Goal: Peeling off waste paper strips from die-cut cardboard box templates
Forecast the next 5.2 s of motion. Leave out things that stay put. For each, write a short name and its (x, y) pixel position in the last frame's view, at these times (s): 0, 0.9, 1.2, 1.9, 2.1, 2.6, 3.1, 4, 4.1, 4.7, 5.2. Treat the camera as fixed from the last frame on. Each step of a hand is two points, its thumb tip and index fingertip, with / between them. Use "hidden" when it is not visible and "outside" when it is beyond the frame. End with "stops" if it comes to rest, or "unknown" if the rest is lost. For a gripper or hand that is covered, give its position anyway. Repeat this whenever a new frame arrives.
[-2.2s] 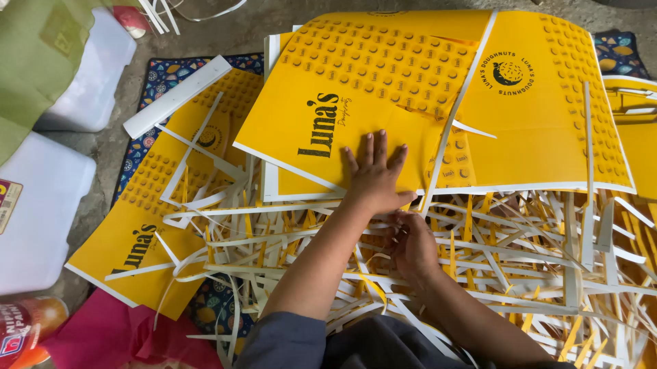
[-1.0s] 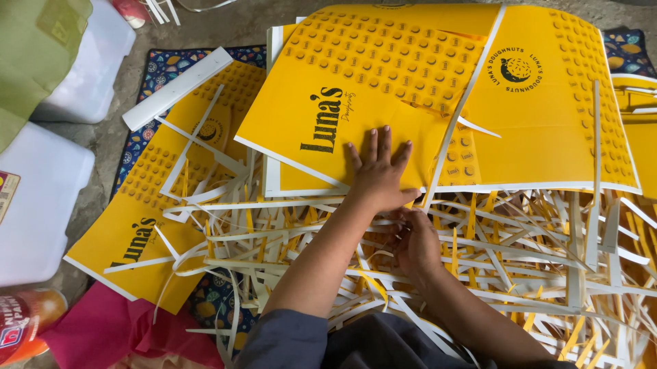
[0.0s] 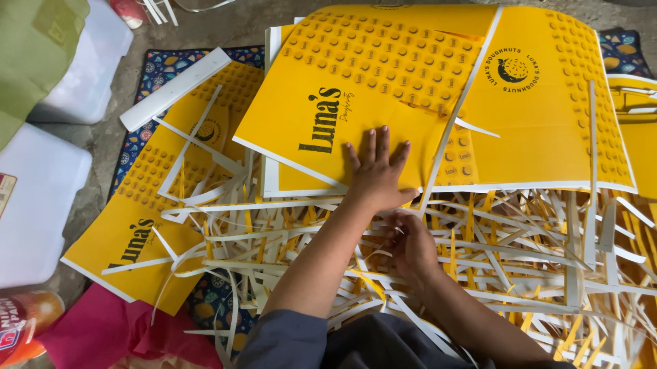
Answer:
yellow Luna's box template: (376, 82) (375, 82) (375, 81) (375, 81) (375, 82) (377, 81) (393, 92) (429, 108) (430, 107) (439, 117) (436, 126)
white waste paper strip: (457, 108) (456, 107) (456, 107) (456, 107) (456, 109) (454, 112) (467, 140) (465, 195) (466, 194) (463, 207) (462, 220)
left hand: (414, 193)/(407, 143) (414, 192)/(407, 143) (415, 192)/(407, 143) (415, 192)/(407, 144) (415, 194)/(406, 144) (415, 196)/(407, 146) (333, 249)/(364, 202) (421, 182)/(415, 140) (421, 181)/(415, 139) (407, 195)/(415, 152) (435, 150)/(418, 116)
right hand: (399, 215)/(394, 217) (401, 215)/(402, 217) (401, 213)/(399, 214) (405, 213)/(400, 216) (405, 213)/(400, 217) (421, 223)/(413, 230) (485, 205)/(467, 216) (425, 201)/(425, 218) (425, 199)/(426, 216) (452, 209)/(440, 220) (442, 215)/(436, 224)

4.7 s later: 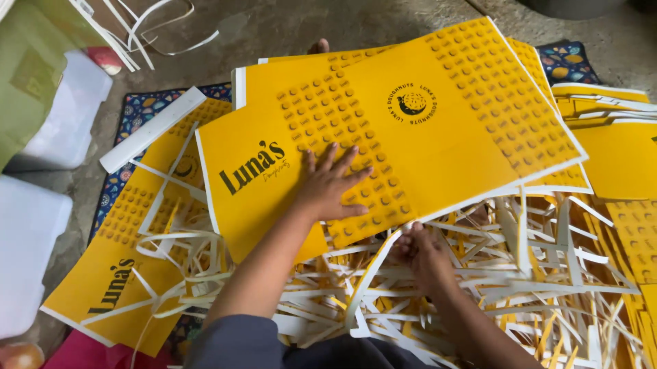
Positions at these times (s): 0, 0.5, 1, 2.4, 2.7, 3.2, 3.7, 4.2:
yellow Luna's box template: (388, 135) (386, 145) (389, 153) (341, 158) (339, 165) (340, 160) (338, 157) (343, 137)
white waste paper strip: (426, 218) (426, 231) (426, 245) (412, 247) (408, 253) (411, 263) (442, 266) (423, 273)
left hand: (365, 212)/(371, 169) (387, 167)/(370, 135) (378, 174)/(371, 137) (411, 191)/(405, 146) (445, 171)/(429, 138) (463, 186)/(449, 144) (461, 189)/(450, 148) (429, 213)/(441, 173)
right hand: (414, 221)/(404, 233) (406, 228)/(402, 237) (428, 236)/(416, 251) (432, 265)/(440, 247) (426, 251)/(417, 269) (428, 260)/(417, 274) (489, 260)/(455, 259) (432, 251)/(422, 269)

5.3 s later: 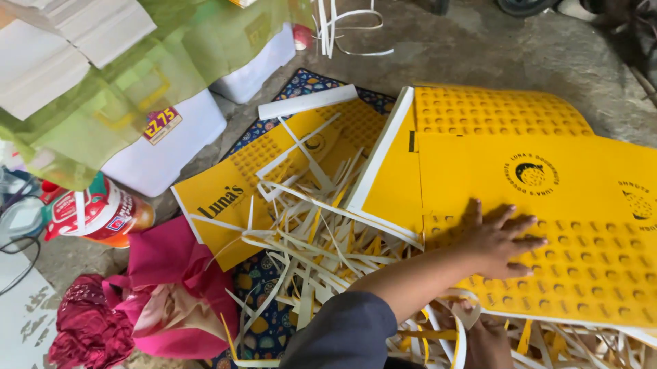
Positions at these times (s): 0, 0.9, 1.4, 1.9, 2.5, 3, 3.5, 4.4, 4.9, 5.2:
yellow Luna's box template: (524, 200) (519, 195) (524, 204) (535, 210) (558, 212) (567, 217) (569, 217) (562, 226) (651, 297) outside
white waste paper strip: (472, 307) (470, 310) (482, 315) (500, 323) (493, 324) (552, 348) (602, 367) hidden hidden hidden
left hand: (534, 272)/(546, 238) (529, 271)/(541, 236) (525, 283)/(533, 249) (547, 285)/(555, 241) (552, 290)/(561, 248) (544, 284)/(558, 248) (551, 285)/(558, 248) (559, 293)/(560, 250) outside outside
right hand: (464, 300)/(455, 310) (479, 310)/(472, 316) (489, 308)/(487, 311) (505, 312)/(486, 312) (500, 319)/(480, 320) (574, 349)/(538, 334) (608, 362)/(587, 354) (539, 352)/(538, 352) outside outside

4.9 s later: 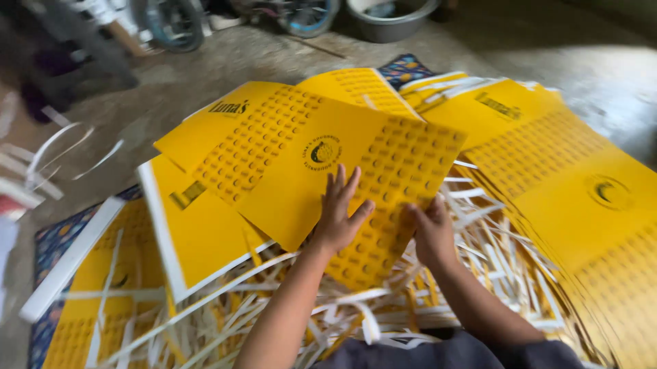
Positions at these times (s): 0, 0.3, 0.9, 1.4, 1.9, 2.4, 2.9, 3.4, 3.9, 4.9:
yellow Luna's box template: (313, 174) (503, 150) (620, 208) (610, 210) (375, 184) stops
yellow Luna's box template: (210, 231) (210, 231) (210, 231) (210, 231) (210, 231) (258, 177) (165, 219) (264, 224) (253, 177) (261, 172)
white waste paper strip: hidden (162, 221) (162, 221) (162, 221) (162, 221) (143, 242) (39, 211) (177, 293) (248, 259) (271, 246)
left hand: (372, 203)/(359, 167) (426, 236)/(420, 190) (387, 227)/(381, 196) (294, 239)/(282, 204) (271, 248)/(269, 221) (269, 247)/(268, 228) (249, 203)/(252, 209) (279, 273)/(271, 242) (288, 275)/(276, 244) (204, 230)/(186, 228)
right hand: (410, 204)/(417, 193) (598, 226)/(610, 232) outside (581, 272)/(594, 262) (529, 204)/(533, 194) (393, 234)/(385, 222) (397, 223)/(390, 199) (371, 192)/(392, 162) (328, 142)/(340, 113) (268, 200)/(265, 180)

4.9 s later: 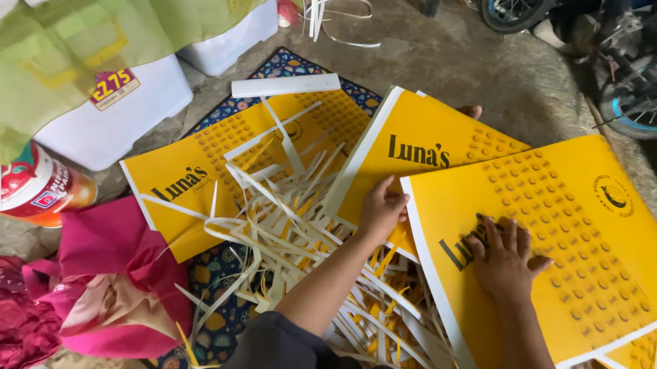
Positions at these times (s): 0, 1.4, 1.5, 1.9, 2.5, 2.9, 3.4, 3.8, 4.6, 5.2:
white waste paper strip: (429, 269) (429, 277) (433, 281) (428, 272) (429, 273) (427, 268) (427, 267) (416, 279) (423, 242) (404, 219)
left hand: (407, 197)/(391, 175) (409, 208)/(400, 206) (426, 229)/(400, 196) (417, 264)/(407, 274) (421, 262)/(413, 275) (425, 262)/(419, 281) (430, 277)/(420, 293) (430, 303)/(423, 312) (426, 303)/(422, 307) (419, 287)/(416, 300)
right hand: (472, 237)/(484, 217) (472, 229)/(489, 213) (473, 229)/(489, 214) (472, 226)/(488, 212) (472, 229)/(490, 213) (472, 226)/(490, 211) (472, 227)/(488, 212) (473, 226)/(490, 212) (581, 280)/(559, 261) (464, 248)/(479, 227)

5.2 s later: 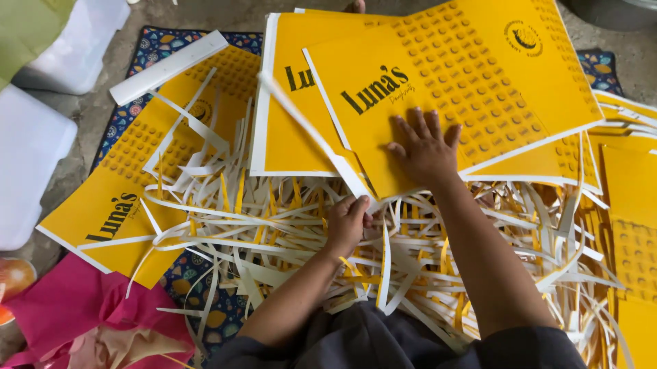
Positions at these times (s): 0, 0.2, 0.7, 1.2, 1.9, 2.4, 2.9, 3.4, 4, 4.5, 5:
yellow Luna's box template: (462, 92) (461, 88) (446, 104) (444, 100) (445, 103) (425, 117) (427, 123) (437, 121) (437, 124) (408, 133) (405, 131)
white waste paper strip: (323, 144) (328, 143) (313, 140) (394, 188) (427, 182) (399, 204) (399, 204) (428, 205) (425, 224) (465, 222) (442, 229)
left hand: (366, 198)/(370, 211) (370, 197)/(372, 208) (346, 210)/(343, 225) (366, 140)/(362, 117) (358, 149)/(356, 124) (341, 153)/(336, 129) (395, 136)/(385, 106) (392, 136)/(382, 105) (382, 136)/(373, 105) (332, 141)/(332, 107) (409, 143)/(415, 111)
right hand: (389, 143)/(397, 117) (389, 142)/(397, 117) (442, 185)/(424, 195) (396, 179)/(385, 193) (432, 182)/(404, 191) (404, 197)/(397, 211) (399, 200)/(392, 213) (443, 197)/(425, 212) (435, 217)/(423, 233) (492, 228)/(468, 227) (453, 225)/(447, 232)

